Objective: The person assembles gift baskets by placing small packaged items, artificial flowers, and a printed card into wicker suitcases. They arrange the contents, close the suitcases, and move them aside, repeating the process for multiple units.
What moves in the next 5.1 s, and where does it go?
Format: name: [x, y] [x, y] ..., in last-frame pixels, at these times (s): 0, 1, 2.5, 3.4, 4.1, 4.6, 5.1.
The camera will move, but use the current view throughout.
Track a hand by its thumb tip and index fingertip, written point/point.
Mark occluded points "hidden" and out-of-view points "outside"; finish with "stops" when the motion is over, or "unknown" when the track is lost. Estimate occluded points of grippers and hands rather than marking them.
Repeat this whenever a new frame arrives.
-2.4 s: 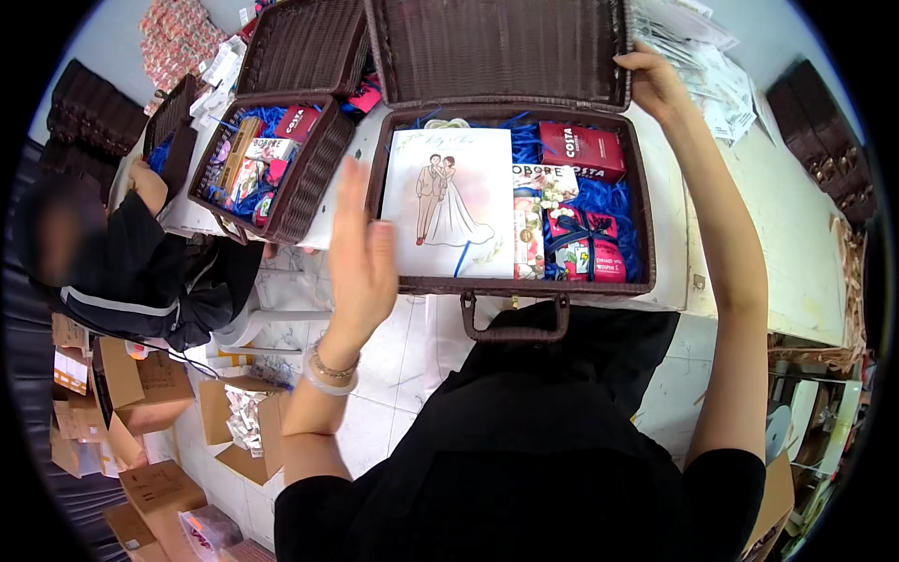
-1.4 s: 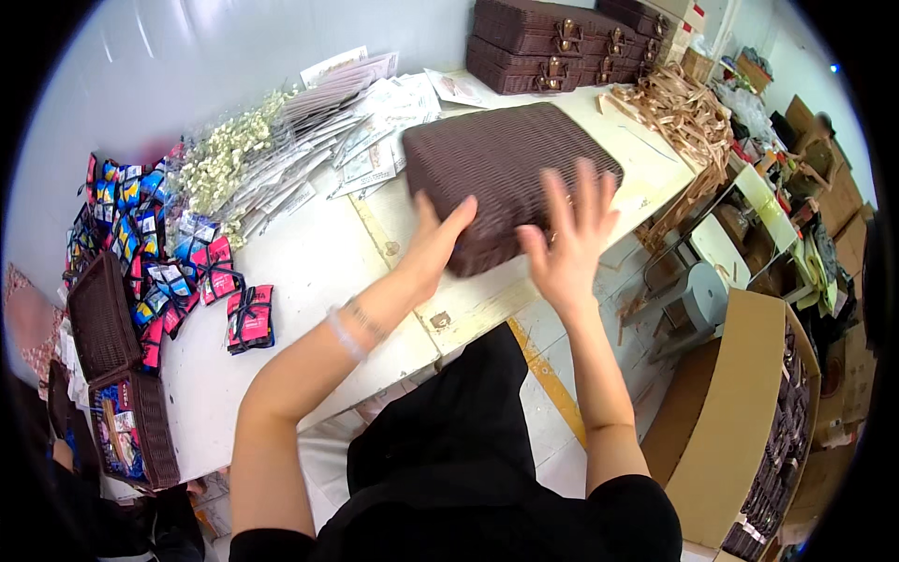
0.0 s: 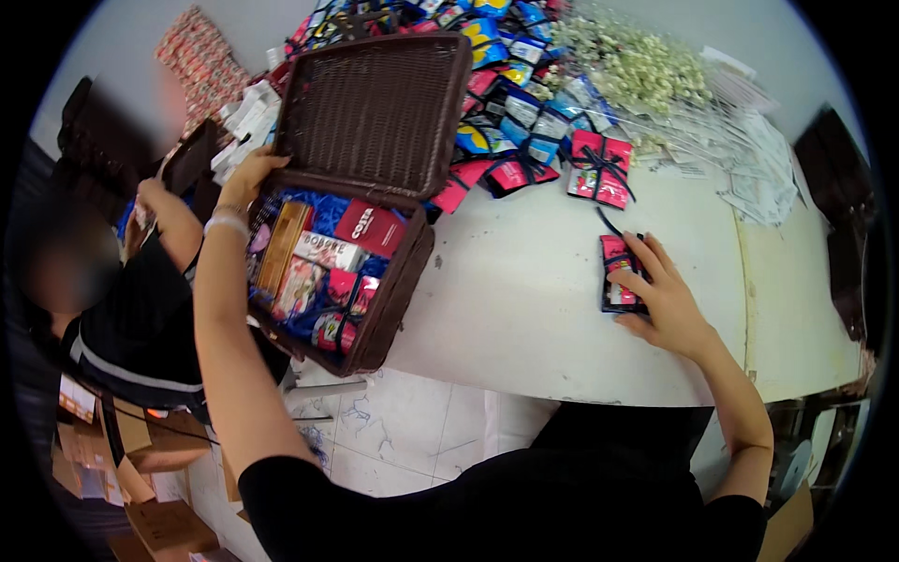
brown wicker suitcase: [351, 204] [582, 209] [710, 237] [689, 232] [691, 230] [690, 265] [616, 255]
pink packet bundle with ribbon: [624, 273] hidden [561, 161] [568, 149] [581, 159] hidden hidden
pink packet bundle with ribbon: [600, 169] hidden [472, 137] [477, 162] [477, 162] hidden hidden
left hand: [287, 157]/[292, 151] [479, 198]/[449, 166] [521, 156]/[529, 142] [573, 197]/[581, 187] [579, 209]/[577, 182] [605, 170]/[595, 150] [465, 172]/[416, 136]
right hand: [628, 320]/[619, 281] [787, 113]/[734, 79] [805, 195]/[799, 190] [803, 201]/[795, 193] [794, 201]/[788, 190] [776, 180]/[772, 162] [750, 251]/[748, 238]

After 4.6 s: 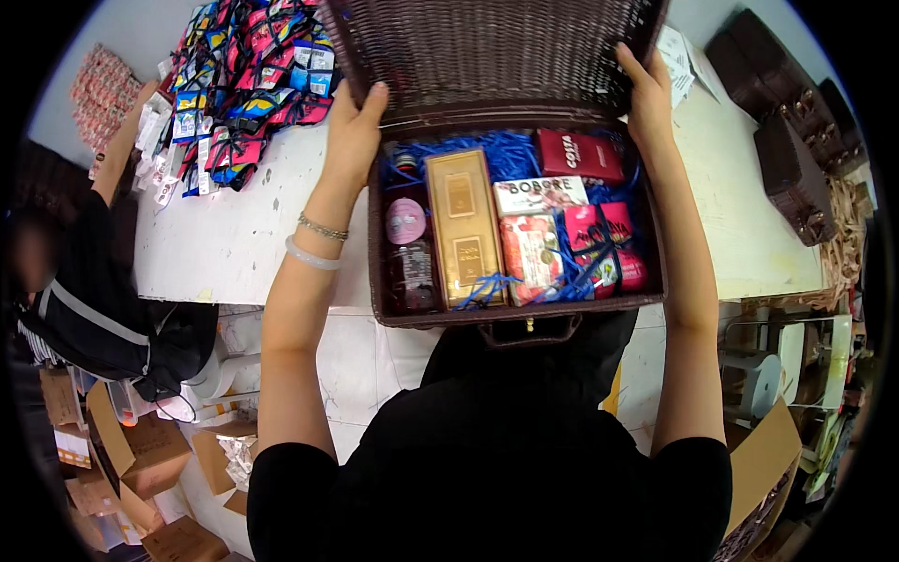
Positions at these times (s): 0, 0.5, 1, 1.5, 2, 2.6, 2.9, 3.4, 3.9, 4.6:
brown wicker suitcase: [506, 148] [391, 149] stops
left hand: [384, 84]/[382, 70] [256, 125]/[222, 111] [451, 279]/[464, 218] [447, 286]/[458, 220] [404, 264]/[444, 212] [355, 182]/[356, 148] [368, 229]/[358, 167] [524, 362]/[532, 345] [502, 323]/[501, 314] [393, 413]/[411, 390]
right hand: [615, 45]/[612, 32] [591, 122]/[585, 109] [567, 37]/[564, 31] [554, 16]/[580, 19] [711, 190]/[722, 170] [628, 291]/[627, 287] [609, 278]/[604, 276] [613, 231]/[614, 229] [628, 279]/[622, 275] [648, 268]/[640, 261]

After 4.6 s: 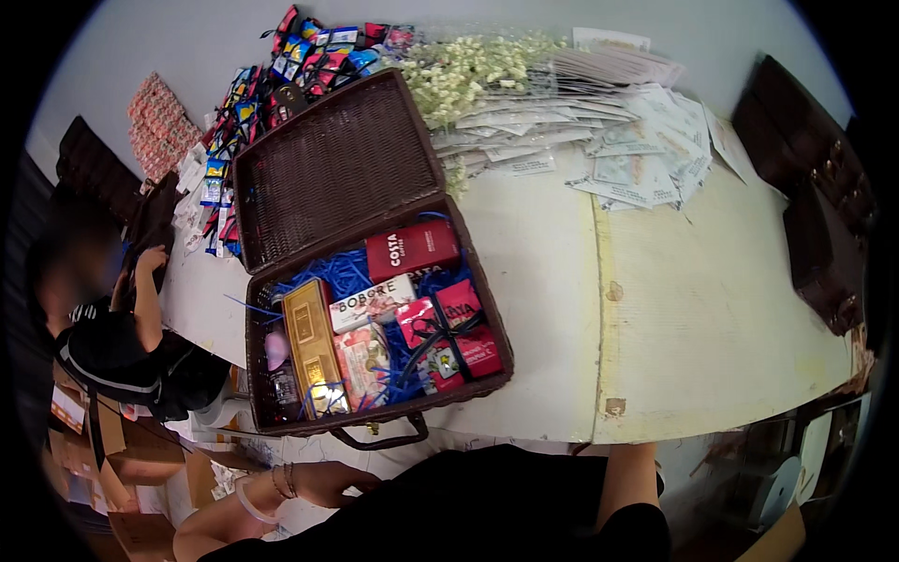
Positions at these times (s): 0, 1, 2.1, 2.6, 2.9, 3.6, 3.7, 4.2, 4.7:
tray of cream roses: hidden [678, 433] [690, 492] [745, 494] [740, 452] [714, 242] [711, 228] [714, 221] [744, 280]
clear plastic tray cover: hidden [688, 433] [700, 489] [753, 490] [752, 433] [715, 229] [711, 217] [714, 208] [761, 267]
left hand: [360, 506]/[383, 490] [378, 499]/[410, 478] [704, 419]/[703, 406] [768, 421]/[770, 386] [743, 374]/[731, 326] [663, 159]/[665, 168] [670, 154]/[662, 166] [687, 154]/[668, 146] [766, 168]/[764, 163]
right hand: [664, 387]/[658, 378] [712, 484]/[708, 468] [696, 553]/[698, 539] outside/[743, 546] [775, 483]/[776, 461] [775, 272]/[763, 254] [769, 257]/[757, 241] [758, 239]/[727, 229] [804, 310]/[780, 287]

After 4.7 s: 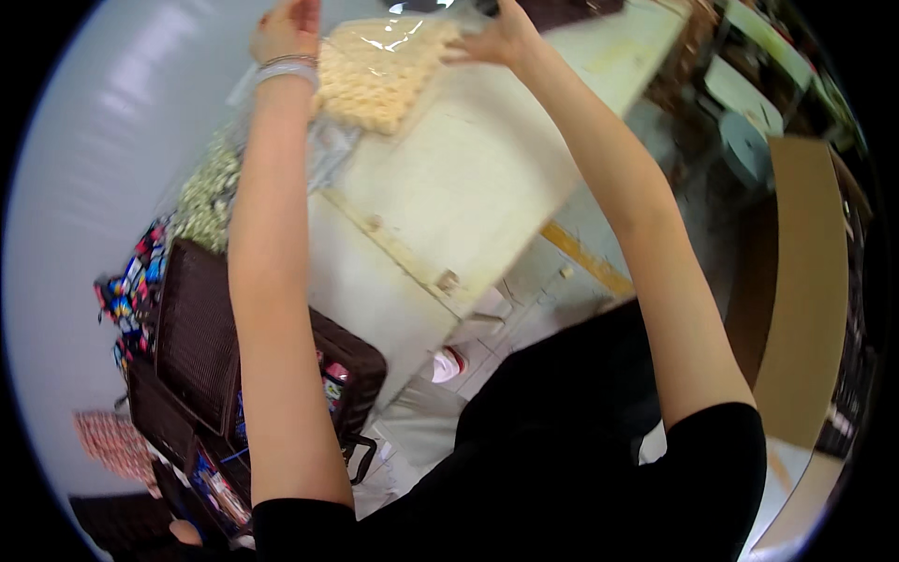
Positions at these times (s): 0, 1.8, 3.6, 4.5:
cream artificial rose: hidden [695, 187] [682, 122] [80, 392]
cream artificial rose: hidden [681, 281] [680, 130] [100, 353]
left hand: outside [632, 157]/[655, 115] [584, 148]/[622, 125] [517, 374]/[518, 369]
right hand: outside/[458, 11] [806, 301]/[808, 279] [661, 151]/[659, 137] [189, 254]/[205, 225]

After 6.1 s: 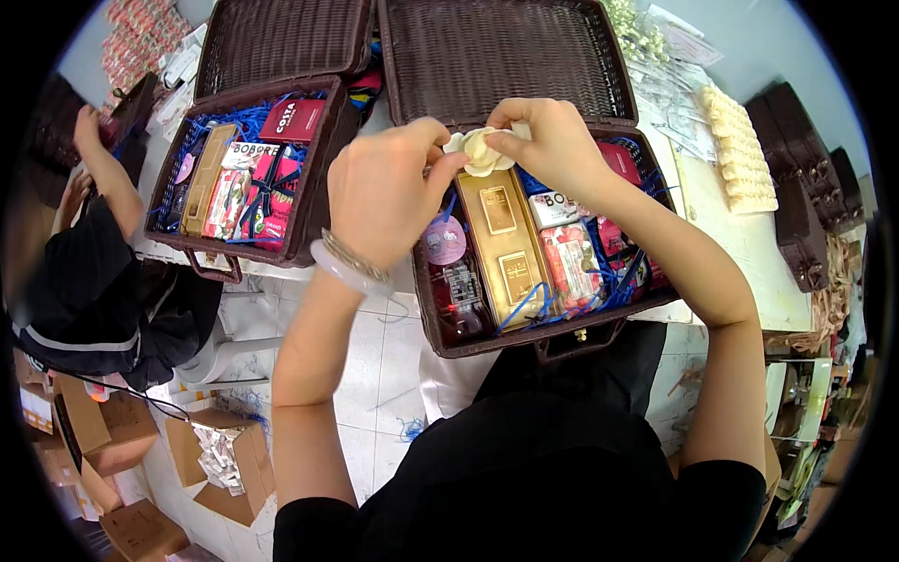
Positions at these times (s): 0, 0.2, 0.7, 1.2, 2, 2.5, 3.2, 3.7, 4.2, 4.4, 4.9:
cream artificial rose: [479, 150] [475, 148] [469, 145] [473, 140] [452, 129] stops
left hand: [479, 168]/[457, 157] [478, 151]/[445, 123] [452, 141]/[448, 133] [455, 141]/[445, 134] [601, 280]/[631, 230] [560, 284]/[589, 260] [540, 267]/[571, 260] [528, 203]/[547, 183] [518, 208]/[541, 197] [516, 203]/[541, 191] [540, 182]/[549, 161]
right hand: [489, 139]/[493, 130] [483, 138]/[488, 129] [487, 145]/[483, 138] [612, 170]/[604, 165] [659, 103]/[661, 106] [688, 48]/[687, 46] [600, 211]/[600, 196] [580, 205]/[573, 186] [591, 203]/[585, 184] [592, 199]/[587, 181] [578, 202]/[573, 189]

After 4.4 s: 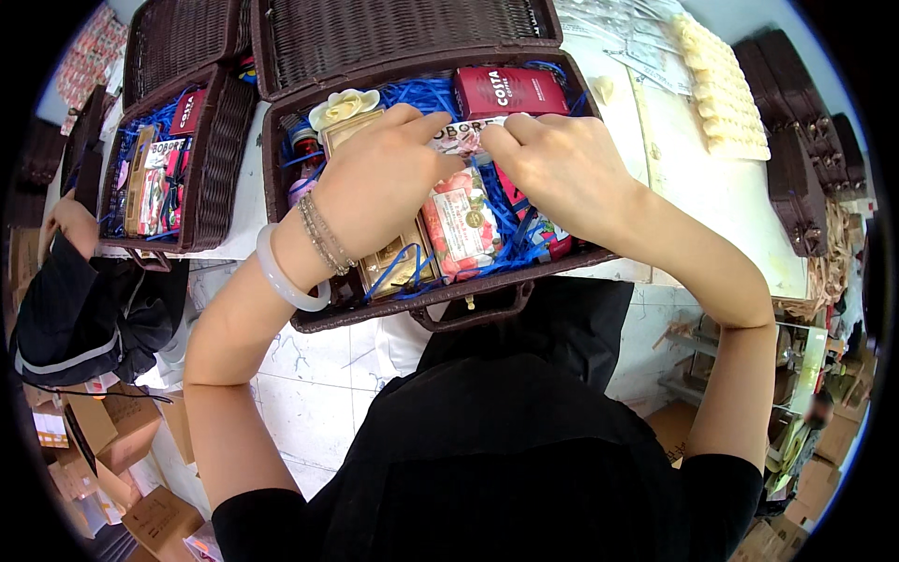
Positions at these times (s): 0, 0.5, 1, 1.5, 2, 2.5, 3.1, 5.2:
small white flower sprig: [471, 163] [465, 168] [496, 170] [496, 170] [496, 170] [496, 170] [496, 170] hidden
wedding couple card: hidden hidden hidden [737, 45] [356, 183] [369, 192] [370, 190] hidden
left hand: [423, 178]/[455, 160] [445, 154]/[455, 127] [444, 187]/[456, 153] [420, 114]/[427, 87] [302, 158]/[289, 93] [368, 283]/[365, 188] [234, 200]/[240, 159] outside
right hand: [518, 165]/[510, 144] [500, 169]/[494, 155] [658, 63]/[673, 74] [771, 94]/[767, 66] [470, 165]/[454, 95] outside/[560, 2] outside unknown

